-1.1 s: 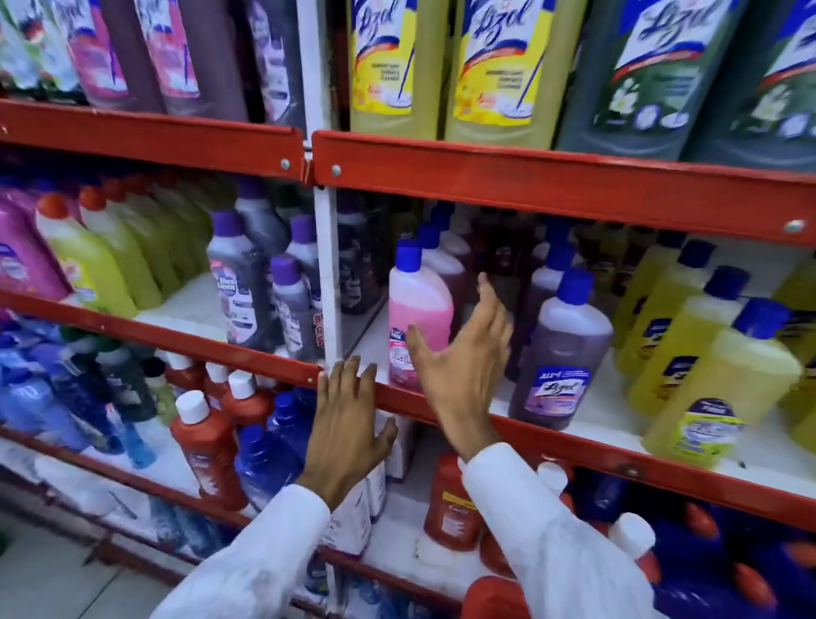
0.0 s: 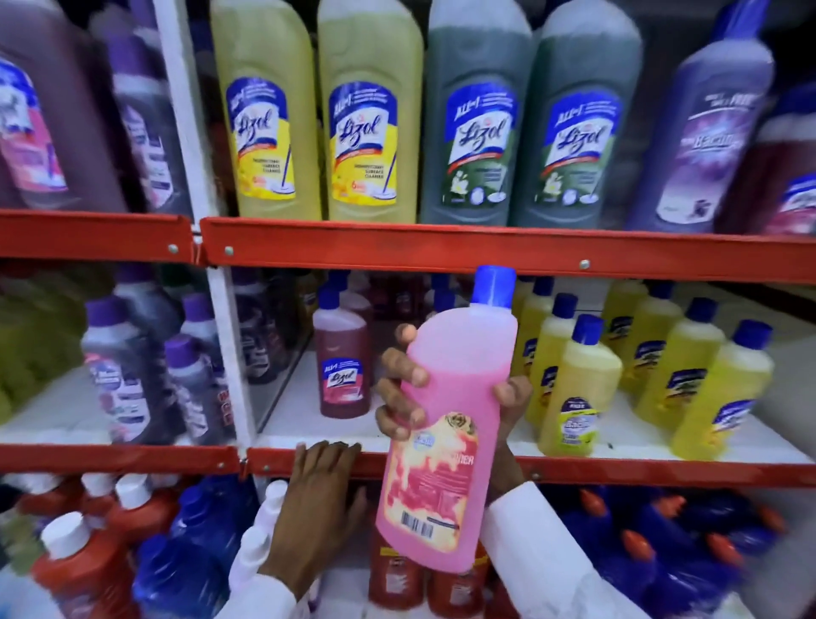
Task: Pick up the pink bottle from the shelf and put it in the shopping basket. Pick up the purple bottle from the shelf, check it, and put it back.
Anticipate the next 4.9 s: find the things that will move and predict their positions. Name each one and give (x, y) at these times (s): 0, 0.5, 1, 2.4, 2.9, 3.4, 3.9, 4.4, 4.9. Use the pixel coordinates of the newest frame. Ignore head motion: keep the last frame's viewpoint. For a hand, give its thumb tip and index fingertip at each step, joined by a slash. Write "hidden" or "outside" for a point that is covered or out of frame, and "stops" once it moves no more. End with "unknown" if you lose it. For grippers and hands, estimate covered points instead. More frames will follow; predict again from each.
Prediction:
pink cleaner bottle with blue cap: (449, 428) (463, 399) (519, 562) outside stops
purple Lizol bottle: (459, 384) (459, 384) (459, 384) (459, 384) (462, 378) (530, 386) (536, 393) (492, 365) (457, 382)
left hand: (359, 491)/(362, 459) (360, 502)/(357, 451) outside/(505, 560) (442, 492)/(425, 446) (418, 502)/(412, 456) (418, 494)/(412, 450) (424, 497)/(414, 458) (419, 499)/(415, 456) (421, 491)/(419, 453)
right hand: (455, 377)/(383, 329) (422, 384)/(481, 332) (511, 572)/(535, 510) (501, 456)/(513, 426) (430, 383)/(478, 371) (550, 355)/(507, 314) (528, 388)/(508, 335) (446, 348)/(525, 326) (418, 365)/(482, 350)

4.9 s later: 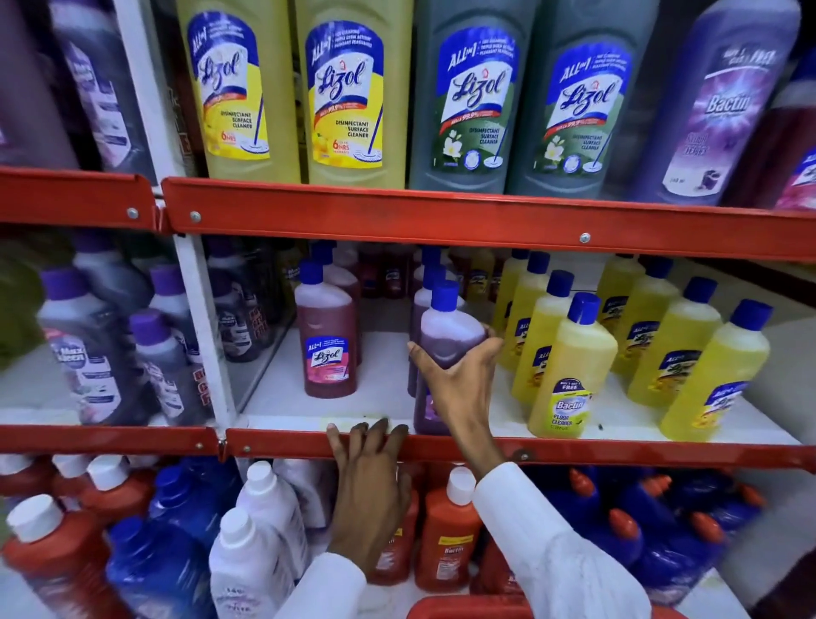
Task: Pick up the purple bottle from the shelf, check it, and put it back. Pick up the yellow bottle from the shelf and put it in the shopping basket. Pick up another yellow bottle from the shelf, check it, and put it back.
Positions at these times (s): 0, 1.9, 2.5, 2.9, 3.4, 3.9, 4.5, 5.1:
yellow Bactin bottle: (574, 373) (773, 376) (730, 413) (656, 577) outside outside outside hidden
yellow Lizol bottle: (718, 376) (718, 376) (718, 376) (718, 376) (718, 376) (718, 376) (721, 366) outside
left hand: (408, 472)/(407, 433) (530, 479)/(525, 441) (613, 526)/(567, 431) outside/(637, 591) outside outside/(594, 614) (629, 473)/(606, 432) (622, 479)/(604, 439)
right hand: (407, 344)/(474, 328) (772, 387)/(682, 324) (673, 399)/(719, 364) (650, 587)/(656, 529) outside (641, 602)/(621, 582) (677, 387)/(752, 366) outside/(752, 317)

